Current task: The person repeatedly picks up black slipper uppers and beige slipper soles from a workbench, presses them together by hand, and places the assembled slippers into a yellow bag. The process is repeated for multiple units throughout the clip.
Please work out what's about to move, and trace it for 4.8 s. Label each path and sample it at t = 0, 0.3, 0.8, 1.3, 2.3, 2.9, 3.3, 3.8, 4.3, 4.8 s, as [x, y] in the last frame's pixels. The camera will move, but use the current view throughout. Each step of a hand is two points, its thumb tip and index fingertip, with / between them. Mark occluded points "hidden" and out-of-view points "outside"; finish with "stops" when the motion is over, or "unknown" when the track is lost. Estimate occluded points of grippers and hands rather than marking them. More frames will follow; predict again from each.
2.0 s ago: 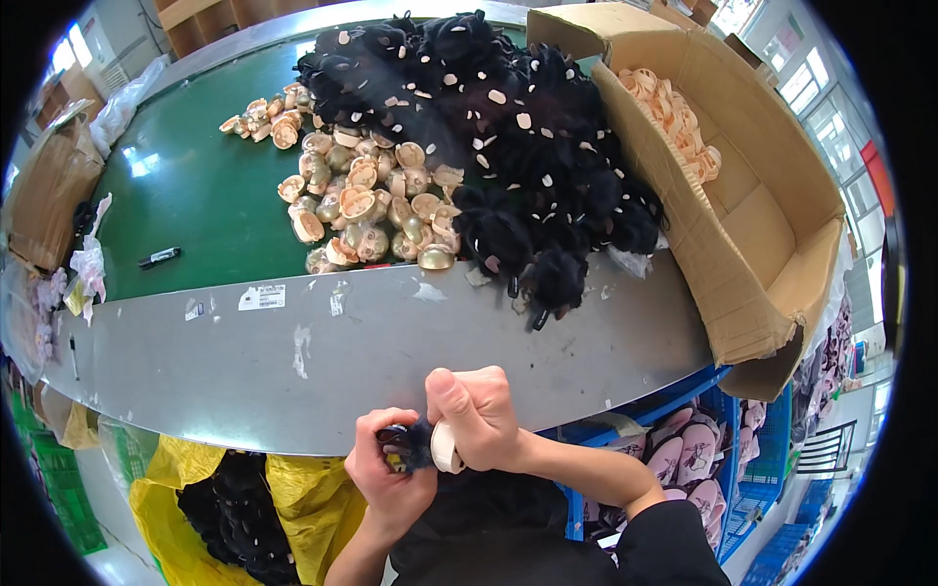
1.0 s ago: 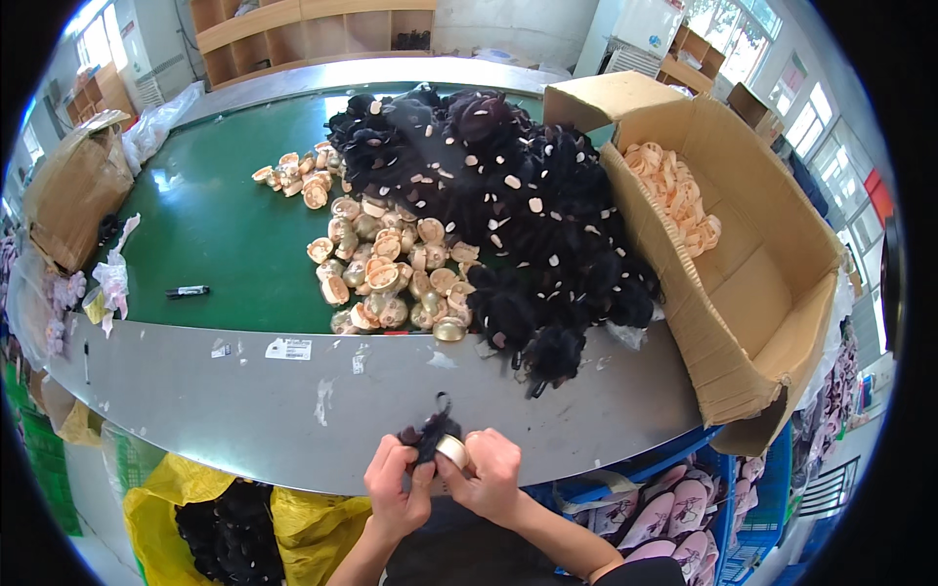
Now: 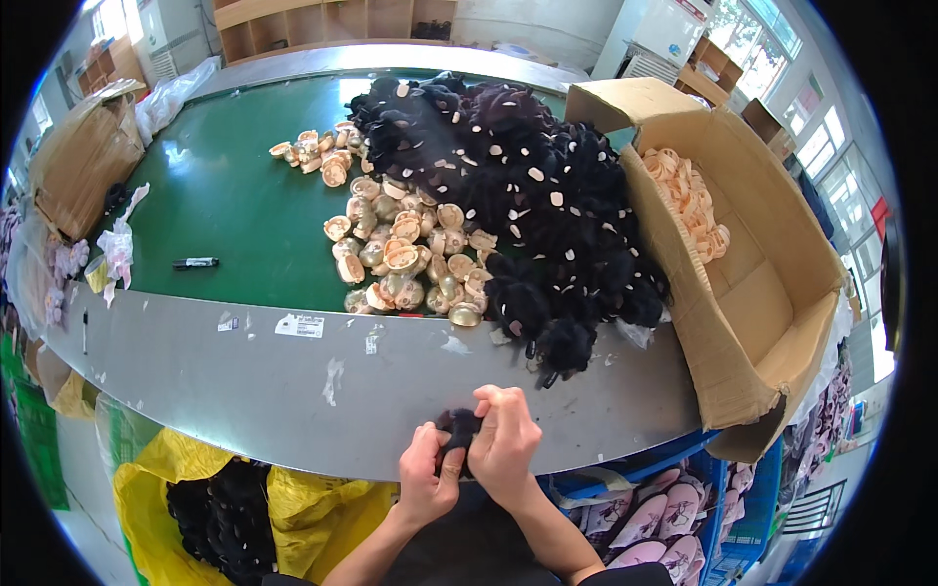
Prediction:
black plush fabric piece: [457, 437] [430, 449] hidden hidden hidden hidden hidden hidden hidden hidden
black plush fabric piece: [517, 300] [517, 300] hidden hidden [529, 318] [456, 465] [446, 478] [436, 476] [427, 485] [423, 489]
gold and beige plastic shell: [350, 268] [350, 268] [357, 264] [512, 232] [557, 334] [527, 434] [511, 464] [501, 476] [487, 481] [484, 481]
left hand: [463, 447]/[451, 452] [428, 466]/[409, 473] [234, 543]/[224, 538] [357, 474]/[342, 482] [448, 460]/[447, 415] [464, 475]/[439, 458] [433, 470]/[441, 447] [424, 488]/[427, 428] [434, 491]/[413, 434] [435, 504]/[409, 440]
right hand: [496, 395]/[487, 393] [451, 386]/[448, 380] [365, 268]/[350, 261] [511, 236]/[508, 225] [539, 331]/[546, 329] [508, 443]/[498, 440] [483, 458]/[486, 459] [468, 475]/[476, 468] [458, 478]/[464, 476] [456, 479]/[465, 475]

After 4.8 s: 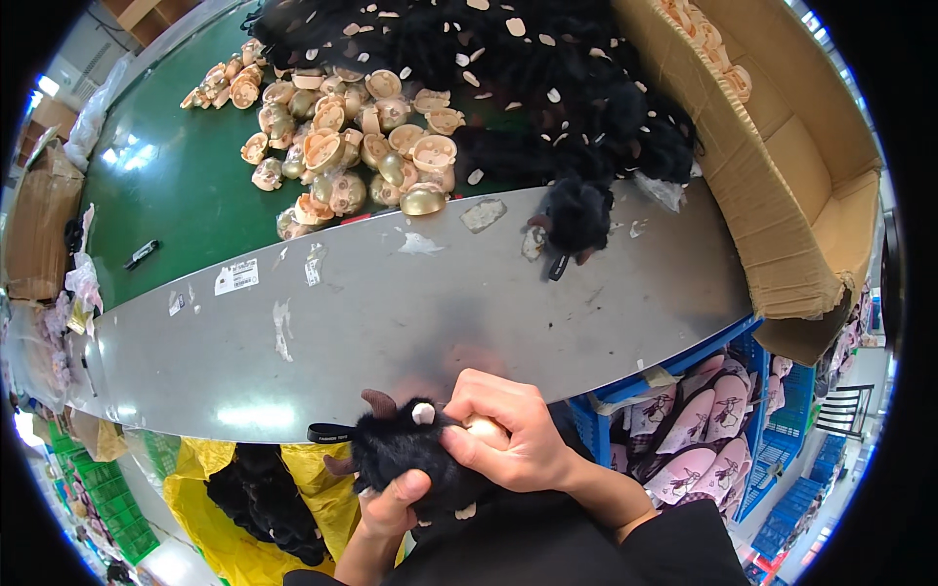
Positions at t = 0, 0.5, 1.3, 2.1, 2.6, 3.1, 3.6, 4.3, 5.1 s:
black plush fabric piece: [407, 454] [440, 501] [456, 479] [446, 471] [434, 442] [418, 426] [421, 429] [440, 424] [451, 416]
gold and beige plastic shell: [485, 431] [490, 411] [503, 419] [511, 429] [512, 411] [508, 409] [499, 432] stops
left hand: [420, 479]/[380, 389] [431, 514]/[418, 497] [447, 494]/[450, 452] [445, 487]/[436, 419] [448, 462]/[434, 396] [442, 426]/[422, 388] [441, 429]/[436, 408] [458, 422]/[445, 410] [467, 411]/[475, 388]
right hand: [445, 437]/[457, 427] [453, 405]/[465, 405] [465, 419]/[471, 423] [466, 446]/[477, 434] [475, 415]/[482, 385] [505, 404]/[481, 386] [475, 438]/[471, 409] [461, 415]/[484, 391] [458, 442]/[474, 383]

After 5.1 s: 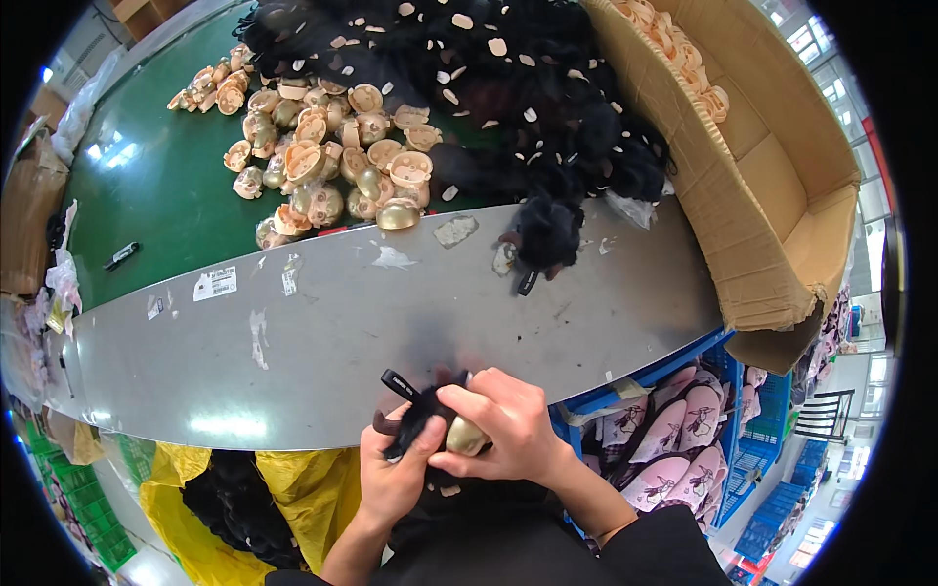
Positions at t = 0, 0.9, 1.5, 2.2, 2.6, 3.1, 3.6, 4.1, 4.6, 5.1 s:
black plush fabric piece: [422, 425] [461, 449] [437, 432] [439, 426] [459, 441] [448, 480] [458, 500] [460, 480] [481, 469] [436, 448]
gold and beige plastic shell: [466, 435] [498, 411] [485, 441] [470, 424] [498, 450] hidden hidden hidden hidden hidden
left hand: [437, 420]/[445, 398] [460, 483]/[474, 436] [456, 441]/[451, 414] [462, 438]/[441, 421] [471, 458]/[463, 436] [436, 502]/[430, 464] [454, 501]/[433, 481] [473, 496]/[433, 471] [457, 482]/[453, 469] [429, 460]/[403, 452]
right hand: [429, 450]/[444, 393] [467, 438]/[463, 395] [479, 449]/[468, 411] [465, 421]/[457, 373] [521, 462]/[470, 420] [445, 517]/[467, 483] [446, 524]/[471, 500] [450, 503]/[486, 483] [502, 484]/[502, 463] [447, 465]/[458, 445]

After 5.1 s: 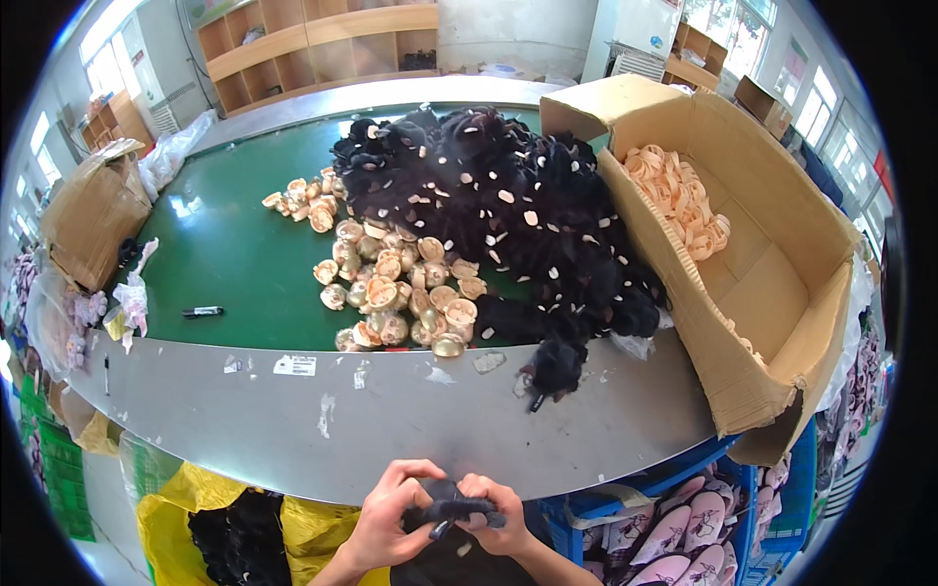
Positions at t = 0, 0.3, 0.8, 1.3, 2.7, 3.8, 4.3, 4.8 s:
black plush fabric piece: [451, 510] [437, 518] [412, 498] [398, 486] [394, 463] [426, 465] [447, 463] [441, 458]
left hand: [444, 520]/[426, 509] [430, 531]/[414, 517] [414, 506]/[391, 492] [400, 486]/[368, 482] [408, 460]/[375, 443] [427, 473]/[422, 442] [451, 480]/[433, 463] [447, 476]/[430, 451]
right hand: [458, 520]/[469, 512] [440, 526]/[451, 519] [420, 509]/[432, 496] [408, 488]/[422, 480] [402, 509]/[411, 480] [446, 475]/[446, 442] [694, 236]/[697, 227] [674, 254]/[673, 265]

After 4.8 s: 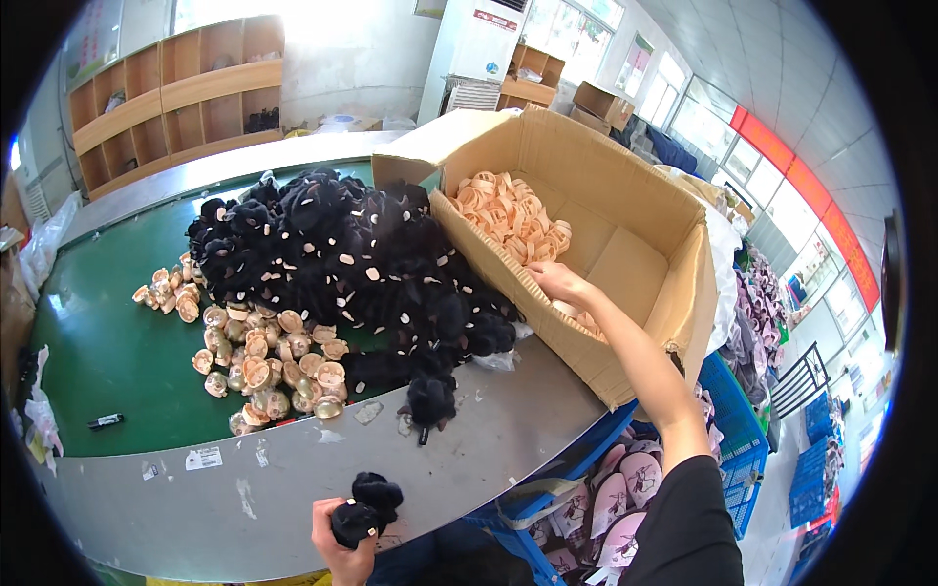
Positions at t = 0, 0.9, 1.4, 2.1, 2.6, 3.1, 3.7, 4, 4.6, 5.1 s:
black plush fabric piece: [365, 508] [363, 523] [374, 562] [373, 572] [371, 576] [378, 578] [386, 537] [373, 559] [380, 571] [355, 533]
beige plastic ring: hidden [388, 533] [370, 537] [385, 555] [387, 565] [386, 566] [368, 551] [362, 575] [376, 585] [375, 517]
left hand: [378, 522]/[353, 505] [383, 534]/[358, 520] [391, 576]/[385, 559] [402, 574]/[396, 550] [404, 577]/[397, 546] [406, 572]/[393, 545] [372, 559]/[358, 532] [329, 558]/[354, 556] [322, 541]/[364, 569] [384, 541]/[338, 517]
right hand: [526, 270]/[528, 280] [379, 549]/[362, 500] [396, 553]/[358, 551] [397, 556]/[355, 544] [398, 563]/[356, 553] [396, 563]/[356, 555] [381, 558]/[365, 513] [379, 575]/[381, 551] outside/[401, 572] [383, 513]/[377, 501]

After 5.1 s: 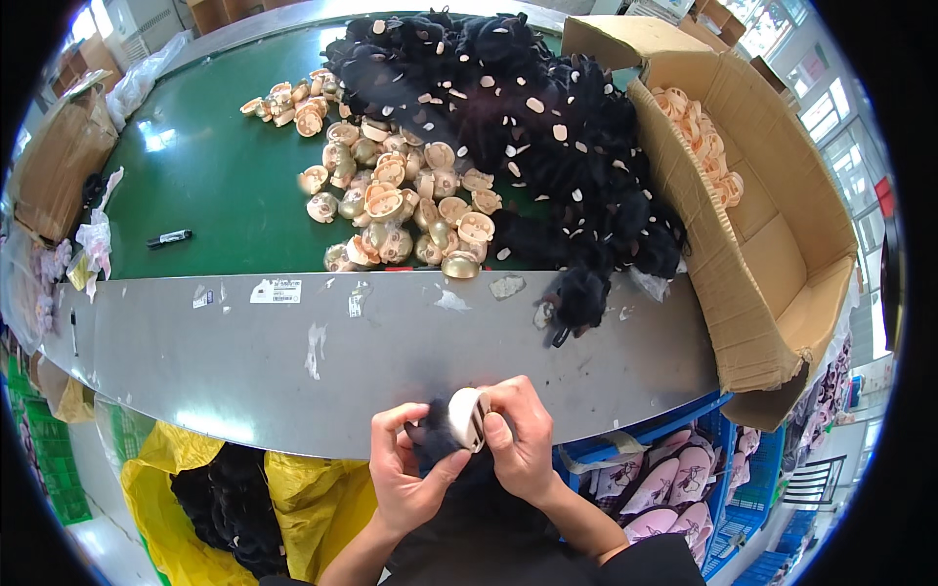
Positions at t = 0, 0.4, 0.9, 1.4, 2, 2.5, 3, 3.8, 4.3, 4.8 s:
black plush fabric piece: [437, 432] [453, 440] [371, 450] [296, 568] [301, 553] [308, 490] [347, 433] [345, 413] [345, 418] [294, 462]
beige plastic ring: [469, 419] [481, 423] [397, 434] [286, 548] [309, 544] [331, 477] [369, 436] hidden hidden hidden
left hand: [468, 453]/[423, 406] [455, 455]/[428, 418] [393, 471]/[387, 463] [312, 560]/[311, 556] [296, 539]/[286, 530] [313, 487]/[313, 487] [357, 433]/[341, 432] [336, 431]/[325, 428] [347, 426]/[309, 396] [262, 436]/[289, 421]
right hand: [484, 419]/[476, 398] [466, 439]/[472, 424] [378, 452]/[394, 438] [271, 574]/[278, 554] [292, 574]/[302, 547] [297, 490]/[325, 473] [351, 419]/[343, 391] [358, 411]/[357, 360] [361, 418]/[363, 370] [366, 440]/[367, 429]

